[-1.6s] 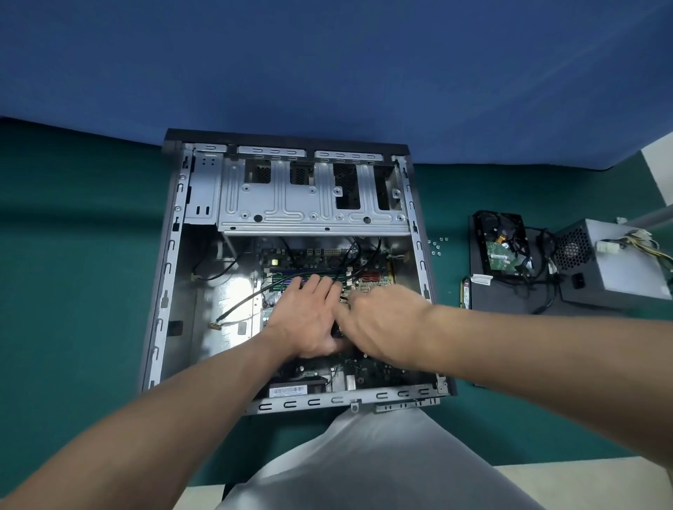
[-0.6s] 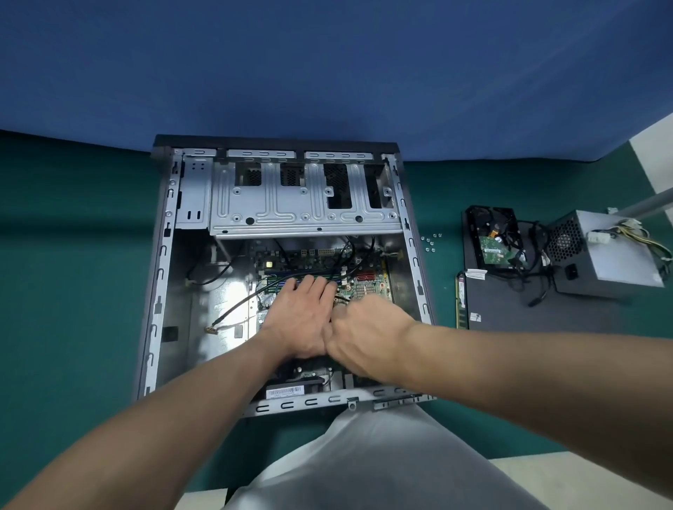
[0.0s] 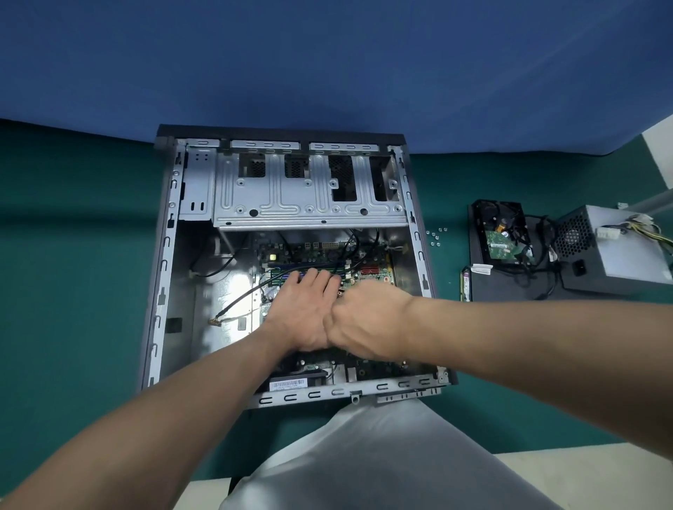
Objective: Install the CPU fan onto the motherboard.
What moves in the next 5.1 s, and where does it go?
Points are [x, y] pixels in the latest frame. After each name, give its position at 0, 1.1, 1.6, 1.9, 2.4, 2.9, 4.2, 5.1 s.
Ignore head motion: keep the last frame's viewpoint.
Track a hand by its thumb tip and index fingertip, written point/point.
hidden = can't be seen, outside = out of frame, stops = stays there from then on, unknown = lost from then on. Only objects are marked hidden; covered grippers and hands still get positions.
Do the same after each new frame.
left hand: [347, 321]/[333, 279] [350, 327]/[333, 282] [339, 324]/[334, 283] [350, 330]/[338, 281] [351, 328]/[334, 285] [349, 327]/[332, 283] [352, 327]/[334, 280] [335, 315]/[270, 296]
right hand: [337, 319]/[345, 319] [348, 312]/[351, 311] [330, 317]/[333, 312] unknown

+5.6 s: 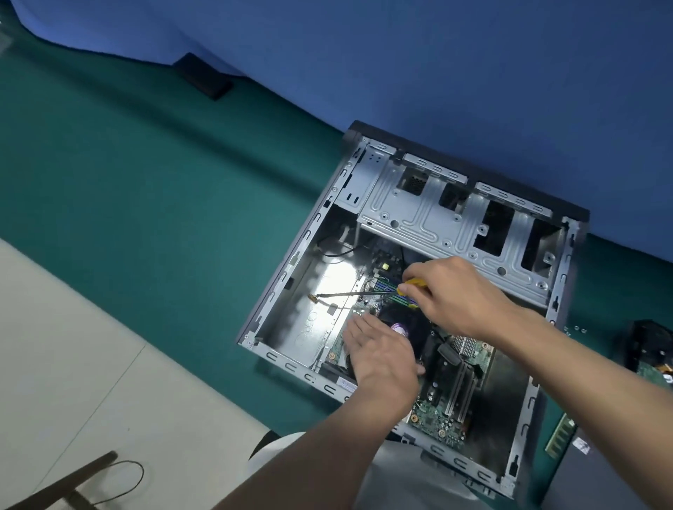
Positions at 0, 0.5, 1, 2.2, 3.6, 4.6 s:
yellow-handled screwdriver: [411, 285] [406, 286] [402, 284] hidden hidden [407, 308]
left hand: [413, 365]/[361, 308] [418, 367]/[362, 311] [417, 365]/[365, 312] [401, 364]/[369, 323] [417, 368]/[365, 322] [415, 357]/[380, 337]
right hand: [396, 281]/[402, 283] [391, 280]/[394, 282] [387, 280]/[393, 281] [386, 281]/[408, 285] [382, 278]/[379, 287] [388, 275]/[405, 284]

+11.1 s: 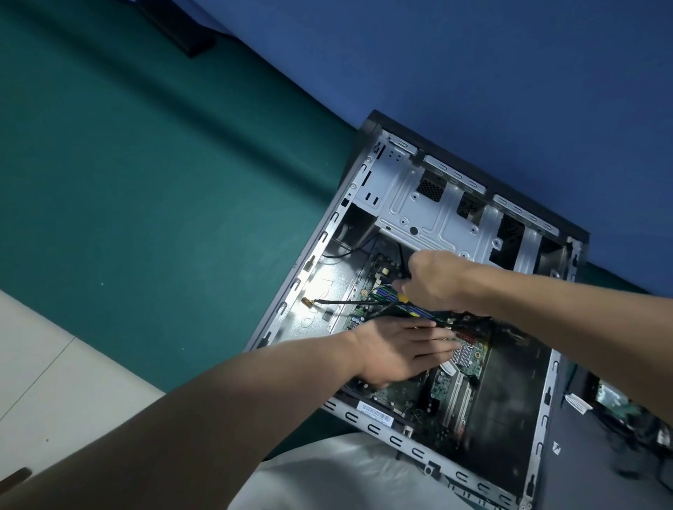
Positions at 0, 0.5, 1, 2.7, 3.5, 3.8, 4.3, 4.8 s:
yellow-handled screwdriver: [403, 298] hidden hidden hidden [440, 337] [415, 334] [405, 337] [384, 338]
right hand: [396, 279]/[418, 288] [399, 283]/[410, 292] [401, 285]/[412, 287] [393, 297]/[416, 305] [427, 333]/[432, 340] [404, 335]/[401, 334] [403, 336]/[408, 342] [392, 336]/[414, 359]

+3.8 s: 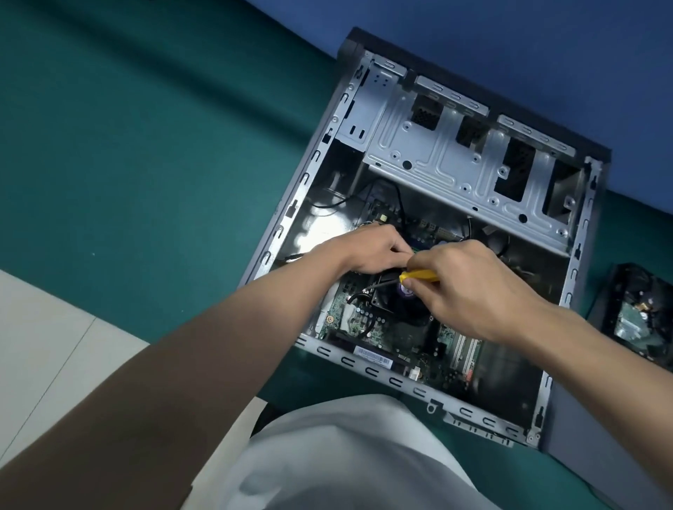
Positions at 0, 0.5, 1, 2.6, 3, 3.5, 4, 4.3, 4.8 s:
yellow-handled screwdriver: [412, 277] [402, 280] [378, 282] hidden [390, 278] [389, 281] [387, 285] hidden hidden
left hand: [414, 261]/[393, 274] [404, 259]/[395, 274] [383, 260]/[380, 260] [393, 251]/[390, 262] [396, 258]/[390, 263] [392, 259]/[388, 263] [394, 258]/[384, 266] [388, 260]/[386, 274] [396, 260]/[387, 275]
right hand: [400, 278]/[398, 278] [399, 279]/[405, 286] [388, 280]/[410, 300] [361, 261]/[370, 264] [395, 271]/[397, 247] [377, 263]/[390, 261] [390, 273]/[399, 285] [381, 293]/[391, 301] [384, 303]/[397, 311]

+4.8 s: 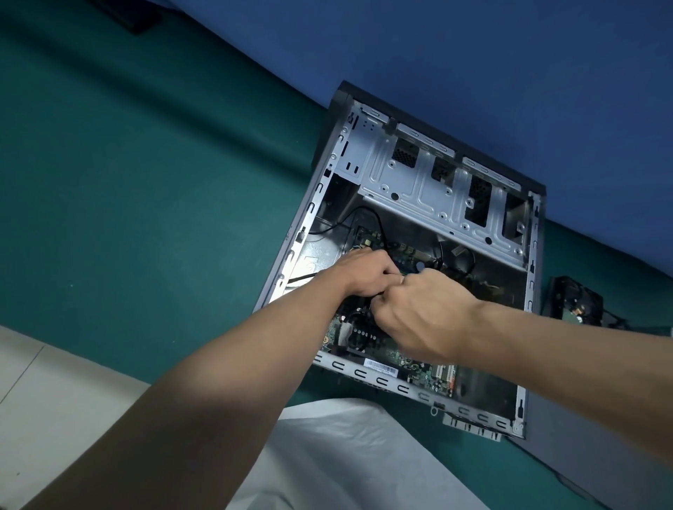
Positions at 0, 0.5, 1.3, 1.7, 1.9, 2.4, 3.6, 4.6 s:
right hand: [388, 315]/[401, 322] [379, 308]/[393, 314] [387, 297]/[389, 294] [387, 285]/[389, 294] [390, 295]/[393, 288] [384, 292]/[386, 289] [390, 294]/[385, 295] [394, 297]/[391, 283]

